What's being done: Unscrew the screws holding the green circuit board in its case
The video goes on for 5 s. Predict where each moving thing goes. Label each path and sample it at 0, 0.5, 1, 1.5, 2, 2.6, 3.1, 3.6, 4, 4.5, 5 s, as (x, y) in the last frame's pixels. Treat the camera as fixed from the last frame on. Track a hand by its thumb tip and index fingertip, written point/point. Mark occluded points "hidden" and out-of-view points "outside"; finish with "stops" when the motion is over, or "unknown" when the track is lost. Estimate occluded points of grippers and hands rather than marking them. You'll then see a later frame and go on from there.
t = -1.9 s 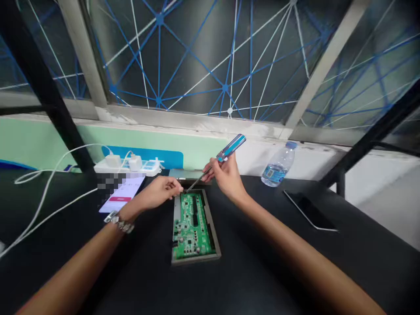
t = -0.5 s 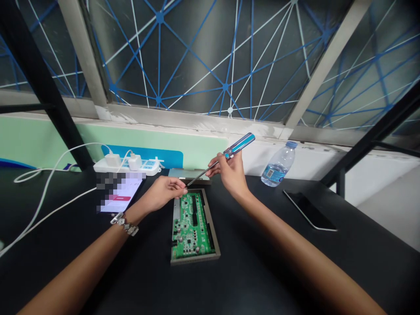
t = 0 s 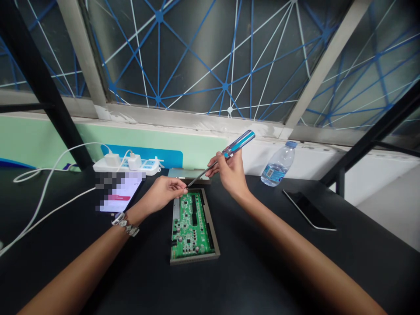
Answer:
blue-handled screwdriver: (223, 157) (215, 153) (187, 148) (185, 152) stops
left hand: (189, 192)/(187, 193) (189, 193)/(187, 194) (185, 186)/(183, 189) (182, 188)/(181, 190) (186, 187)/(184, 185) (185, 182)/(188, 182) (187, 182)/(184, 178) (186, 182)/(186, 182) (187, 183)/(189, 181) (187, 182)/(183, 182) (187, 181)/(191, 182)
right hand: (217, 152)/(226, 151) (206, 153)/(213, 150) (179, 152)/(183, 148) (178, 157)/(183, 153) (178, 159)/(182, 153) (176, 166)/(179, 161) (180, 168)/(182, 169) (176, 169)/(181, 167) (181, 169)/(178, 169) (177, 168)/(185, 169) (180, 169)/(177, 167)

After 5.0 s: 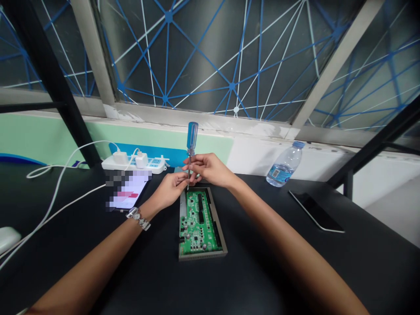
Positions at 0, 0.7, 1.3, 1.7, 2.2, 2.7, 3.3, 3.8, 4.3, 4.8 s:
blue-handled screwdriver: (190, 153) (191, 153) (191, 153) (192, 152) (192, 152) (192, 152) (192, 153) (193, 152) (201, 147) (264, 183)
metal case with green circuit board: (200, 223) (200, 223) (200, 223) (200, 223) (200, 223) (200, 223) (200, 223) (200, 223) (212, 226) (213, 234)
left hand: (194, 179)/(197, 181) (193, 180)/(191, 180) (193, 180)/(196, 179) (193, 180)/(195, 180) (192, 180)/(197, 179) (190, 181)/(195, 180) (184, 187)/(188, 190) (181, 187)/(188, 190) (186, 193)/(187, 195) (230, 229)/(229, 218)
right hand: (188, 167)/(185, 166) (185, 166)/(191, 165) (185, 166)/(191, 165) (190, 156)/(195, 156) (190, 156)/(196, 152) (188, 156)/(196, 156) (188, 155)/(198, 157) (188, 154)/(198, 157) (197, 147)/(206, 149) (268, 172)/(267, 182)

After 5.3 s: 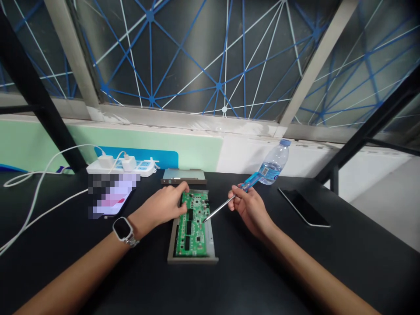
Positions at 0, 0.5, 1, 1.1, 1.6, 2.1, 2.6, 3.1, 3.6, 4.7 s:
blue-handled screwdriver: (238, 192) (230, 198) (230, 197) (235, 194) (242, 192) (243, 192) (225, 146) (192, 150) (185, 155) (185, 156)
left hand: (185, 204)/(188, 194) (153, 197)/(153, 196) (169, 189)/(168, 190) (180, 185)/(178, 188) (190, 187)/(190, 191) (190, 187)/(189, 190) (181, 181)/(182, 184) (174, 193)/(183, 192) (179, 193)/(185, 192) (187, 189)/(185, 187)
right hand: (233, 185)/(241, 187) (229, 189)/(234, 194) (228, 189)/(233, 194) (228, 190)/(234, 193) (238, 188)/(244, 188) (239, 188)/(244, 189) (216, 140)/(219, 146) (184, 151)/(187, 154) (178, 158)/(181, 161) (178, 162)/(180, 160)

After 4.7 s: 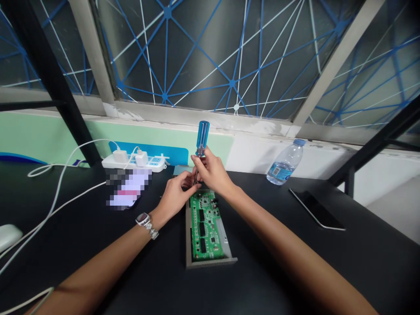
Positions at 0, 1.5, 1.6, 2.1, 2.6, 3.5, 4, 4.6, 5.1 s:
right hand: (193, 158)/(194, 157) (191, 168)/(191, 166) (193, 168)/(189, 165) (190, 167)/(199, 168) (195, 168)/(191, 167) (191, 166)/(199, 169) (195, 160)/(201, 157) (196, 159)/(198, 156) (196, 156)/(204, 157)

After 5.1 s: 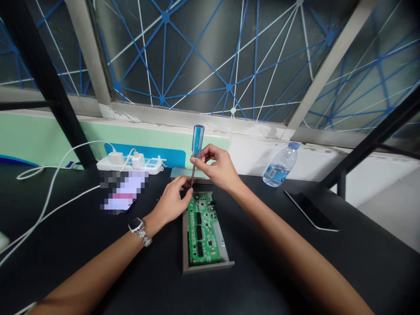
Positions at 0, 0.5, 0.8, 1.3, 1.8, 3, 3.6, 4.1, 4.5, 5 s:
blue-handled screwdriver: (195, 157) (197, 158) (197, 158) (198, 158) (196, 157) (198, 158) (193, 164) (205, 158) (242, 168) (246, 176)
left hand: (192, 189)/(196, 183) (188, 201)/(194, 189) (188, 201)/(194, 190) (187, 201)/(193, 187) (191, 188)/(195, 188) (176, 188)/(176, 188) (171, 190)/(171, 191) (177, 187)/(177, 186) (196, 199)/(193, 192) (198, 201)/(197, 201)
right hand: (194, 159)/(202, 160) (194, 160)/(204, 161) (193, 160)/(205, 162) (194, 160)/(205, 163) (192, 159)/(203, 158) (191, 157)/(195, 154) (186, 165)/(190, 162) (200, 153)/(203, 154) (245, 159)/(246, 164) (252, 167)/(252, 173)

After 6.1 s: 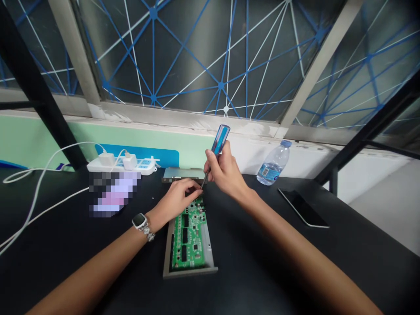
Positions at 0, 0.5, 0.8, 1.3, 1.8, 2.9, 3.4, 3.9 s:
blue-handled screwdriver: (214, 156) (210, 157) (209, 157) (207, 157) (205, 159) stops
left hand: (202, 191)/(202, 192) (200, 192)/(203, 192) (200, 192)/(201, 191) (206, 185)/(205, 186) (206, 186)/(209, 189) (207, 186)/(204, 181) (201, 185)/(205, 191) (205, 186)/(204, 186)
right hand: (206, 154)/(212, 153) (203, 156)/(208, 156) (201, 156)/(207, 156) (198, 158)/(205, 158) (199, 173)/(197, 174) (199, 173)/(206, 172) (200, 173)/(195, 169) (198, 173)/(205, 172)

